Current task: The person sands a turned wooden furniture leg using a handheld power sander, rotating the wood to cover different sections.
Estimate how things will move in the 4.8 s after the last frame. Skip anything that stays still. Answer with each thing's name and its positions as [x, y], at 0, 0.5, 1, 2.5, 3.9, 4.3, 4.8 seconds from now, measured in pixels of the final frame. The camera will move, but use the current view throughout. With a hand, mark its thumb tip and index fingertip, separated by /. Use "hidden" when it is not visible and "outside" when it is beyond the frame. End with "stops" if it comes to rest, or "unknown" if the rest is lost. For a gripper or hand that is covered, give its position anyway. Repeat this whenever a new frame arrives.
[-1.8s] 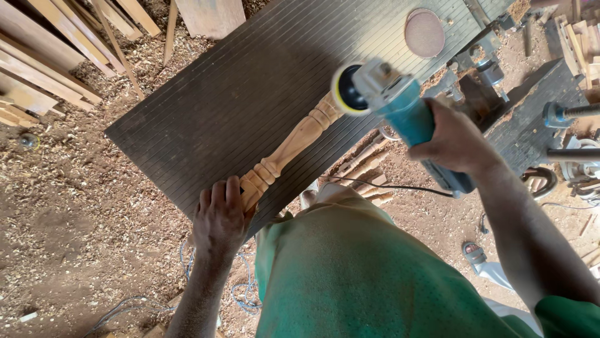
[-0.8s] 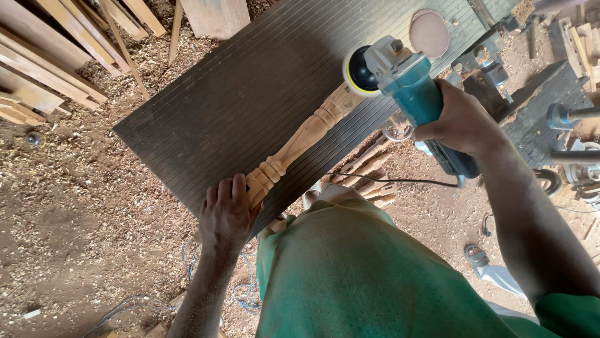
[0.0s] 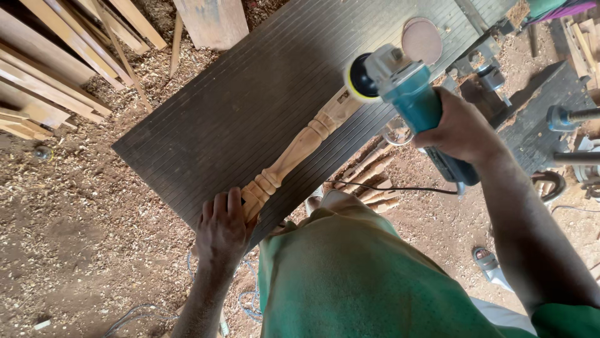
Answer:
teal handheld power sander: [417, 104] [415, 101] [402, 116] [470, 109] [403, 118] [400, 118] [393, 119]
left hand: [258, 217]/[235, 191] [259, 217]/[234, 190] [259, 214]/[233, 190] [273, 198]/[250, 163] [242, 232]/[215, 216] stops
right hand: [409, 150]/[421, 104] [409, 145]/[421, 102] [406, 154]/[415, 108] [460, 147]/[472, 99] [404, 160]/[411, 112] [403, 158]/[409, 117] [402, 156]/[408, 110]

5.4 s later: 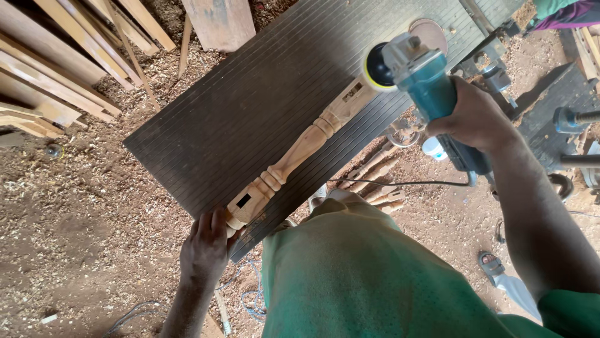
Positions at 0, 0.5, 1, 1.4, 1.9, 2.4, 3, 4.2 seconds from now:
teal handheld power sander: [431, 94] [422, 96] [460, 97] [395, 118] [408, 115] [468, 100] [492, 90] [428, 111]
left hand: [245, 226]/[223, 214] [243, 226]/[222, 211] [248, 225]/[224, 208] [259, 216]/[230, 206] [257, 216]/[231, 207] [259, 210]/[229, 200] [267, 211]/[235, 203] [269, 213]/[240, 184]
right hand: [423, 138]/[436, 95] [426, 134]/[440, 93] [449, 137]/[464, 88] [404, 158]/[410, 109] [415, 154]/[421, 110] [459, 136]/[454, 105] [496, 128]/[467, 100] [425, 150]/[431, 107]

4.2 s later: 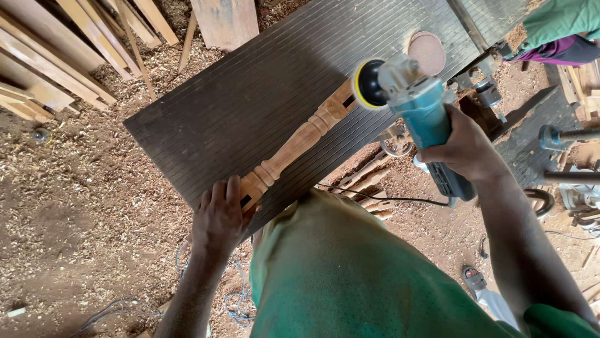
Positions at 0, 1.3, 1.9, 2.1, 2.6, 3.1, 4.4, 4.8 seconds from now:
teal handheld power sander: [425, 119] [392, 124] [404, 111] [406, 104] [405, 101] [393, 113] [414, 98] [406, 96]
right hand: [419, 157]/[428, 116] [399, 161]/[405, 119] [403, 152]/[411, 111] [404, 149]/[412, 106] [402, 147]/[411, 105] [396, 148]/[403, 105] [406, 142]/[416, 103] [399, 139]/[408, 101]

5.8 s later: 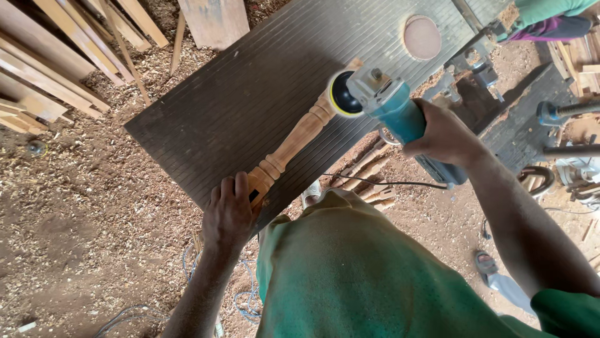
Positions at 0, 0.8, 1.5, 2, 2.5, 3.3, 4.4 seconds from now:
teal handheld power sander: [401, 115] [396, 109] [389, 112] [400, 97] [412, 83] [408, 95] [419, 98]
right hand: [407, 151]/[411, 109] [401, 149]/[404, 108] [398, 147]/[402, 105] [400, 140]/[403, 98] [405, 128]/[413, 87] [404, 138]/[409, 96] [417, 137]/[424, 96]

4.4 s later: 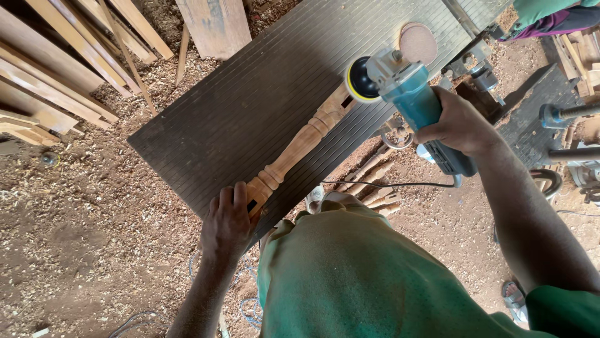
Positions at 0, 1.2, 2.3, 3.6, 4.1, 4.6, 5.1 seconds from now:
teal handheld power sander: [417, 103] [403, 98] [389, 112] [403, 102] [391, 107] [384, 121] [388, 118]
right hand: [416, 142]/[423, 101] [402, 140]/[408, 99] [396, 150]/[397, 106] [400, 139]/[408, 97] [395, 146]/[401, 104] [394, 155]/[395, 109] [396, 155]/[399, 109]

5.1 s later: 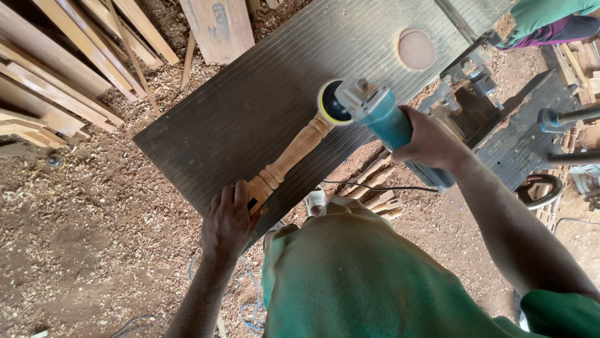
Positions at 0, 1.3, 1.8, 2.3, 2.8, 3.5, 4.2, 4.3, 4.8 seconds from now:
teal handheld power sander: [387, 122] [459, 125] [417, 117] [420, 117] [416, 121] [418, 122] [403, 133] [405, 127] [404, 118]
right hand: [395, 157]/[398, 113] [446, 162]/[449, 123] [416, 153]/[417, 116] [415, 152]/[416, 116] [415, 156]/[415, 121] [415, 159]/[420, 123] [407, 164]/[411, 124] [408, 162]/[411, 121] [408, 156]/[410, 116]

